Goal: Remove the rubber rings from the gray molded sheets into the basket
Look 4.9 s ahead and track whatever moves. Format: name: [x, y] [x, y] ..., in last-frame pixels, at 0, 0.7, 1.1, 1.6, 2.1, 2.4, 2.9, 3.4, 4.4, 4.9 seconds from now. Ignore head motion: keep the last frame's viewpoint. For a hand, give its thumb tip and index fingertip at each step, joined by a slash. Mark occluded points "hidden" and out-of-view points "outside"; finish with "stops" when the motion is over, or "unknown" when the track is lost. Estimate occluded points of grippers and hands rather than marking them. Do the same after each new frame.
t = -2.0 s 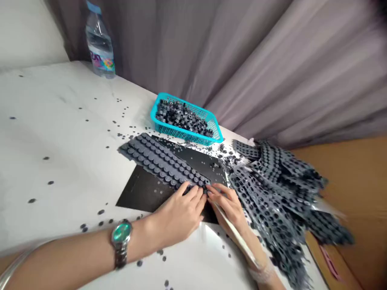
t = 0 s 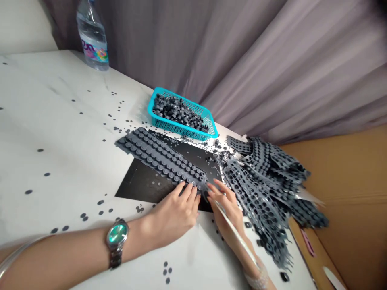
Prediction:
slim white pick tool: [235, 231] [230, 211] [237, 248] [229, 245] [221, 248] [230, 250] [230, 228] [227, 228] [215, 222] [227, 211]
left hand: [196, 212]/[200, 194] [198, 211]/[197, 196] [194, 219]/[200, 207] [192, 218]/[196, 207] [193, 219]/[196, 205] [195, 220]/[197, 204] [198, 221]/[195, 208] [187, 204]/[191, 189] [188, 211]/[192, 193] [186, 212]/[191, 192]
right hand: [214, 197]/[209, 195] [220, 187]/[214, 183] [212, 206]/[206, 204] [205, 205]/[199, 205] [205, 206]/[197, 202] [206, 205]/[201, 203] [218, 193]/[213, 189] [204, 195]/[200, 195] [210, 187]/[204, 185] [207, 186]/[204, 185]

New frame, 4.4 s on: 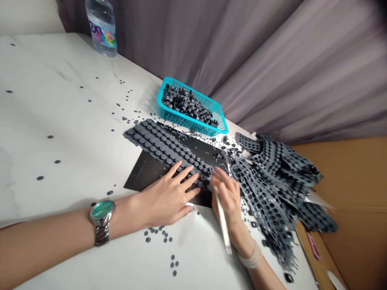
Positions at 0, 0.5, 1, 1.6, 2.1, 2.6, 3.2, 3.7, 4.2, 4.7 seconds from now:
slim white pick tool: [223, 219] [236, 210] [228, 214] [244, 200] [238, 204] [232, 207] [240, 197] [229, 198] [251, 215] [236, 232]
left hand: [195, 207]/[199, 189] [194, 208]/[199, 187] [195, 208]/[197, 188] [198, 199]/[197, 190] [202, 192]/[207, 174] [203, 193]/[206, 173] [203, 194]/[206, 174] [203, 196]/[205, 175] [202, 198]/[206, 180] [200, 205]/[203, 187]
right hand: [219, 184]/[212, 181] [215, 183]/[211, 181] [211, 181]/[205, 180] [220, 176]/[216, 175] [216, 180]/[212, 178] [214, 179]/[210, 177] [220, 175]/[216, 174] [215, 172]/[211, 172] [226, 184]/[223, 182] [211, 195]/[206, 193]

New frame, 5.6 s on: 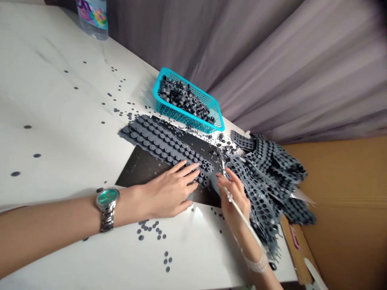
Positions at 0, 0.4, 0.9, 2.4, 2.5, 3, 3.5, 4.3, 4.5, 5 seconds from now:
slim white pick tool: [244, 218] [227, 229] [235, 226] [226, 208] [226, 211] [247, 197] [230, 220] [246, 205] [236, 216] [223, 229]
left hand: [195, 201]/[199, 184] [194, 201]/[197, 185] [194, 200]/[197, 185] [195, 202]/[197, 180] [194, 202]/[196, 180] [194, 201]/[196, 182] [195, 203]/[194, 180] stops
right hand: [220, 186]/[216, 183] [206, 191]/[202, 191] [213, 186]/[208, 186] [205, 182]/[200, 181] [205, 182]/[199, 181] [224, 173]/[220, 171] [204, 188]/[200, 190] [224, 178]/[220, 174] [214, 184]/[210, 184] [202, 189]/[197, 188]

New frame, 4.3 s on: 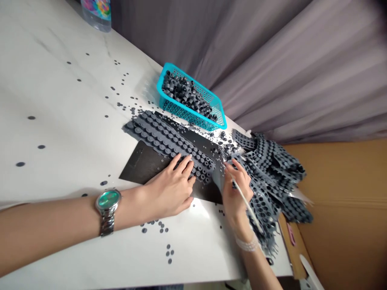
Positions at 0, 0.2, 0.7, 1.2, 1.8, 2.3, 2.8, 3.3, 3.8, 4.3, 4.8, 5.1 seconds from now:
slim white pick tool: [246, 202] [236, 212] [223, 224] [251, 194] [225, 193] [222, 197] [232, 190] [223, 194] [231, 185] [226, 186] [239, 173] [230, 179]
right hand: [225, 175]/[221, 171] [215, 181]/[211, 181] [203, 185]/[198, 184] [231, 172]/[227, 170] [208, 170]/[205, 167] [207, 171]/[202, 171] [213, 167]/[209, 167] [208, 166]/[204, 168] [211, 165]/[208, 165] [208, 165]/[205, 166] [223, 157]/[219, 157] [209, 161]/[205, 161]

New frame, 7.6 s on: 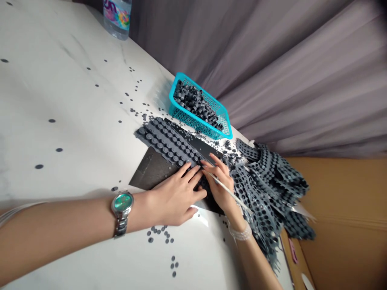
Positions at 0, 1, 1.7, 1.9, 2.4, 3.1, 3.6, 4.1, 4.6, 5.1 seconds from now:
slim white pick tool: [229, 192] [226, 186] [228, 180] [223, 179] [222, 182] [226, 188] [223, 191] [229, 187] [222, 185] [235, 182]
right hand: [207, 173]/[203, 172] [208, 167]/[204, 167] [209, 163]/[205, 163] [204, 163]/[200, 163] [204, 164]/[198, 163] [205, 169]/[199, 168] [204, 168]/[198, 167] [207, 167]/[202, 166] [205, 166]/[198, 167] [211, 161]/[208, 159]

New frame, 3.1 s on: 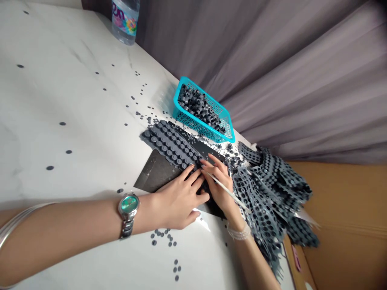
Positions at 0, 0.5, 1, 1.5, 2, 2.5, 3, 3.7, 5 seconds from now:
slim white pick tool: [229, 192] [225, 194] [232, 191] [225, 188] [238, 186] [223, 181] [221, 173] [225, 187] [222, 174]
right hand: [207, 172]/[201, 171] [207, 171]/[200, 170] [209, 170]/[204, 169] [207, 170]/[201, 170] [214, 164]/[211, 163] [204, 163]/[200, 161] [209, 154]/[205, 154] [204, 167]/[198, 168] [201, 158]/[197, 158]

